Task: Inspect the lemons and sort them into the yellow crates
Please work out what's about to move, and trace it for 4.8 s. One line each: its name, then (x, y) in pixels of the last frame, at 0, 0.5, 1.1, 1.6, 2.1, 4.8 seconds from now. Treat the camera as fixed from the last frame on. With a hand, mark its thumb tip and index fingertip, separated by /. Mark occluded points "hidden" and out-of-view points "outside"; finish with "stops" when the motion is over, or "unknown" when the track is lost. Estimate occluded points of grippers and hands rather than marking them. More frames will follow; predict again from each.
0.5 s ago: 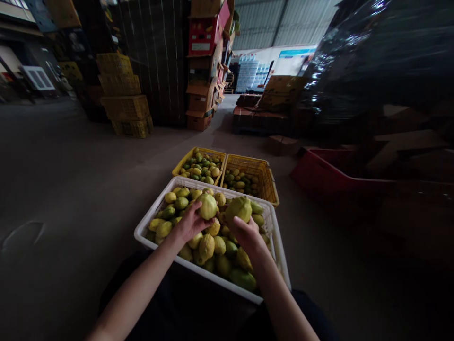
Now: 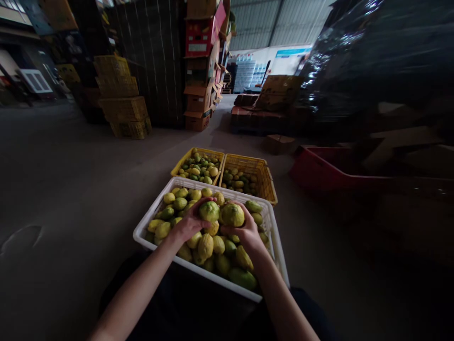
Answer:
small green lemon: (209, 211) (205, 211) (200, 207) (213, 213) (222, 283) hidden
large yellow-green lemon: (232, 216) (227, 218) (235, 219) (239, 221) (272, 221) hidden
left hand: (210, 225)/(208, 197) (205, 204)/(208, 196) (196, 200)/(204, 194) (209, 203)/(214, 195) (226, 261)/(233, 271) (190, 217)/(188, 219)
right hand: (223, 227)/(230, 203) (222, 227)/(225, 206) (241, 209)/(231, 207) (245, 210)/(239, 208) (281, 213)/(273, 206) unknown

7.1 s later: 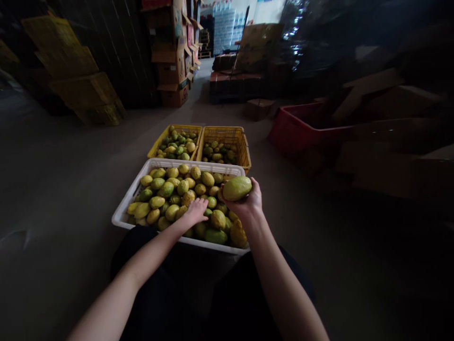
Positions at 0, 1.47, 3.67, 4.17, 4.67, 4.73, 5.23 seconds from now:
large oblong green lemon: (237, 189) hidden (195, 196) (197, 190) (201, 188) stops
round green and yellow lemon: hidden (180, 190) (181, 195) (177, 187) (178, 189) (179, 191) (171, 190)
left hand: (206, 219)/(207, 207) (172, 175)/(185, 171) (175, 185)/(175, 185) (173, 180)/(178, 177) (171, 184)/(176, 181) (172, 184)/(177, 180) (162, 183)/(171, 181)

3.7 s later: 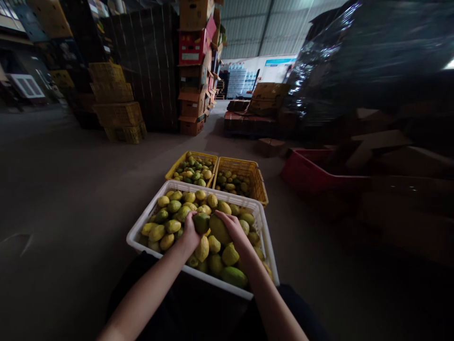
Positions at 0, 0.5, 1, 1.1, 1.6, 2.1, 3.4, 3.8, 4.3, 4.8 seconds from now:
large oblong green lemon: (220, 227) (222, 222) (224, 220) (224, 220) (222, 222) (219, 225) (220, 222) (223, 224) (223, 217) (219, 220)
round green and yellow lemon: (201, 223) (198, 214) (198, 216) (198, 218) (192, 217) (190, 216) (193, 213) (199, 214) (200, 209) (199, 210)
left hand: (196, 211)/(196, 212) (194, 206)/(200, 204) (191, 209)/(197, 207) (192, 210)/(198, 207) (184, 207)/(194, 207) (187, 203)/(193, 207) (191, 202)/(197, 202) (196, 201)/(198, 199) (192, 201)/(200, 195) (194, 205)/(198, 199)
right hand: (214, 211)/(216, 218) (223, 206)/(220, 208) unknown

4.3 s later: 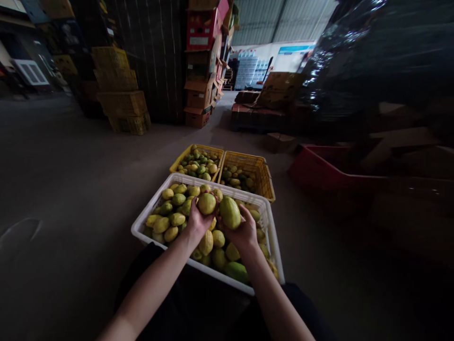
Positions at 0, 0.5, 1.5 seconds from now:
large oblong green lemon: (230, 213) (226, 216) (232, 223)
round green and yellow lemon: (206, 204) (205, 205) (197, 210)
left hand: (198, 196)/(206, 190) (200, 199)/(204, 194) (193, 202)/(203, 199)

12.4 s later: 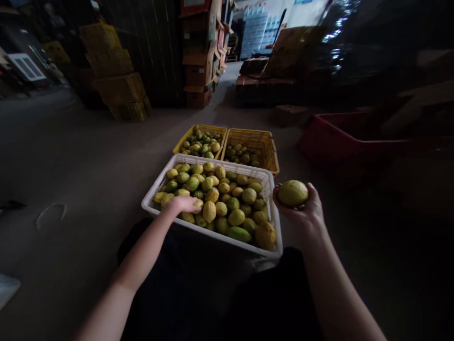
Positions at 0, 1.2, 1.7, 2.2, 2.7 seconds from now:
large oblong green lemon: (292, 193) (279, 188) (253, 185) (239, 186) (239, 189)
yellow lemon: (182, 193) (192, 188) (213, 177) (217, 183) (216, 184)
left hand: (199, 207)/(197, 203) (194, 192)/(189, 184) (204, 167)/(216, 172) (214, 173)/(222, 171) (208, 171)/(220, 175)
right hand: (306, 184)/(290, 183) (289, 176)/(282, 177) (259, 173)/(255, 174) (244, 180)/(250, 174) (250, 175)/(238, 176)

